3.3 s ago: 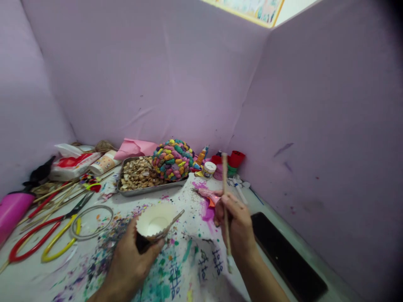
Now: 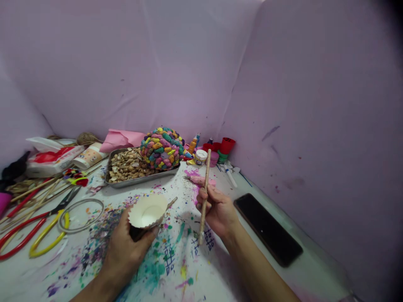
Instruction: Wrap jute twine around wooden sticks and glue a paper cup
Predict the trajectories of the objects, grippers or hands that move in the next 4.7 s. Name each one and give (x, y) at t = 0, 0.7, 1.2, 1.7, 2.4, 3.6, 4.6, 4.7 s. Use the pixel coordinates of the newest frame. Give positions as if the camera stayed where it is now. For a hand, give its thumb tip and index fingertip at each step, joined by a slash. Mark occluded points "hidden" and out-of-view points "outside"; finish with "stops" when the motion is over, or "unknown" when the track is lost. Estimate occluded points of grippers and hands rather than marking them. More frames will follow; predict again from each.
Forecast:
paper cup with zigzag rim: (148, 214) (143, 209) (139, 204) (141, 201) (134, 204) stops
twine-wrapped wooden stick: (205, 197) (206, 194) (207, 193) (205, 194) (201, 197) (195, 202) (193, 199) (191, 201)
left hand: (156, 223)/(145, 206) (153, 219)/(141, 205) (150, 214)/(138, 199) (146, 213)/(137, 201) (168, 257)/(175, 252) (158, 259)/(165, 267) (174, 262)/(173, 278) (170, 263)/(168, 283)
right hand: (206, 185)/(201, 182) (206, 183)/(204, 183) (206, 183)/(201, 181) (206, 184)/(203, 186) (198, 191)/(200, 196) (191, 198)/(190, 200) (185, 204)/(186, 202) (183, 206)/(184, 205)

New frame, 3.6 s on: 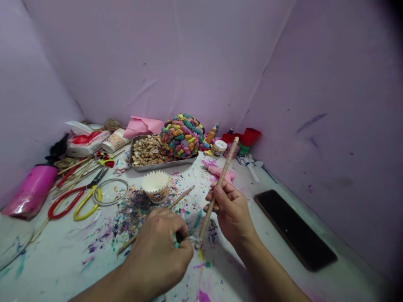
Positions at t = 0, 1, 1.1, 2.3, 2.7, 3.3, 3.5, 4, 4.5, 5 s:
paper cup with zigzag rim: (156, 186) (156, 186) (156, 186) (156, 186) (156, 186) (156, 186) (156, 186) (155, 186) (158, 189) (180, 211)
twine-wrapped wooden stick: (218, 190) (216, 187) (213, 189) (219, 190) (223, 190) (216, 203) (218, 206) (207, 196) (225, 187) (234, 164)
left hand: (180, 239)/(186, 247) (194, 244)/(193, 259) (191, 244)/(188, 262) (186, 247)/(190, 256) (166, 241)/(165, 264) (121, 180)/(125, 174) (127, 204)/(143, 179) (144, 202)/(151, 172) (164, 203)/(163, 177) (181, 226)/(183, 197)
right hand: (214, 186)/(212, 188) (208, 191)/(208, 190) (205, 193)/(206, 192) (219, 183)/(215, 181) (222, 181)/(218, 180) (214, 182)/(218, 182) (210, 186)/(213, 184) (208, 195)/(210, 196) (222, 186)/(219, 181) (227, 164)/(228, 164)

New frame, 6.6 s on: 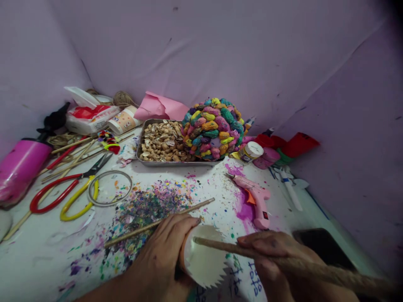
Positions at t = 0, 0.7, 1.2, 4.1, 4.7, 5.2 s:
twine-wrapped wooden stick: (277, 260) (281, 257) (280, 256) (385, 236) (293, 260) (280, 250)
left hand: (189, 266)/(202, 224) (191, 265)/(202, 225) (189, 263)/(203, 226) (188, 255)/(195, 221) (189, 266)/(203, 226) (190, 267)/(204, 228)
right hand: (260, 250)/(256, 248) (251, 245)/(248, 243) (250, 248)/(247, 244) (340, 243)/(322, 230) (264, 247)/(268, 244) (251, 240)/(248, 236)

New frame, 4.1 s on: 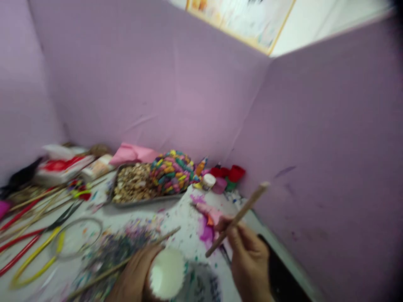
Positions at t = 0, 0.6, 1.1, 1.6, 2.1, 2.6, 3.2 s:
paper cup with zigzag rim: (166, 274) (167, 277) (166, 276) (166, 275) (168, 274) (153, 250) (169, 258)
twine-wrapped wooden stick: (237, 219) (210, 247) (207, 246) (212, 230) (206, 226) (183, 198) (200, 199)
left hand: (156, 291)/(161, 249) (155, 295)/(166, 249) (155, 294)/(166, 249) (158, 295)/(166, 253) (157, 299)/(165, 254) (154, 271)/(163, 235) (161, 290)/(174, 238)
right hand: (225, 228)/(220, 224) (201, 248)/(198, 241) (195, 247)/(192, 243) (194, 243)/(192, 237) (195, 235)/(194, 232) (179, 266)/(177, 228) (153, 289)/(167, 246)

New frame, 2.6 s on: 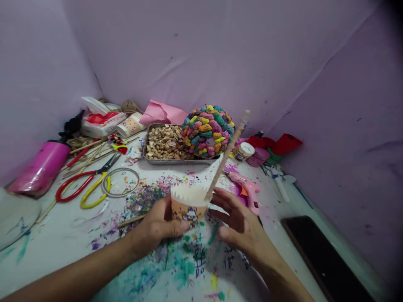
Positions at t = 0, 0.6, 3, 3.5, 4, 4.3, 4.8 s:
paper cup with zigzag rim: (189, 206) (210, 219) hidden hidden (223, 237) (203, 178) (210, 202)
twine-wrapped wooden stick: (225, 159) (257, 161) hidden hidden (186, 266) (175, 250) (296, 283)
left hand: (192, 226)/(198, 194) (209, 253)/(215, 200) (207, 232)/(210, 207) unknown
right hand: (221, 228)/(214, 190) (192, 241)/(206, 206) unknown

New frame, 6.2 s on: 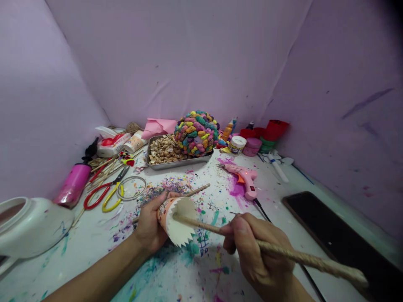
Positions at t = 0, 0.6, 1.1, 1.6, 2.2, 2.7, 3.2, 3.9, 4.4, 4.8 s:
paper cup with zigzag rim: (177, 220) (175, 213) (183, 205) (203, 220) (190, 254) (191, 258) (188, 234) (196, 238) (192, 223) (176, 195)
twine-wrapped wooden stick: (255, 244) (243, 223) (235, 183) (203, 172) (168, 202) (168, 203) (191, 198) (275, 243) (233, 193) (202, 156)
left hand: (169, 193)/(177, 197) (168, 191)/(174, 193) (173, 191)/(184, 188) (178, 196)/(177, 182) (181, 220)/(184, 226) (181, 220)/(185, 227) (183, 225)/(202, 210) (168, 220)/(186, 203) (177, 226)/(197, 194) (176, 212)/(180, 184)
right hand: (236, 224)/(222, 239) (233, 221)/(224, 225) (176, 241)/(185, 203) (194, 256)/(191, 221) (197, 276)/(178, 250) (198, 282)/(179, 253) (184, 272)/(179, 214) (200, 247)/(187, 216) (191, 242)/(187, 197) (183, 203)/(181, 172)

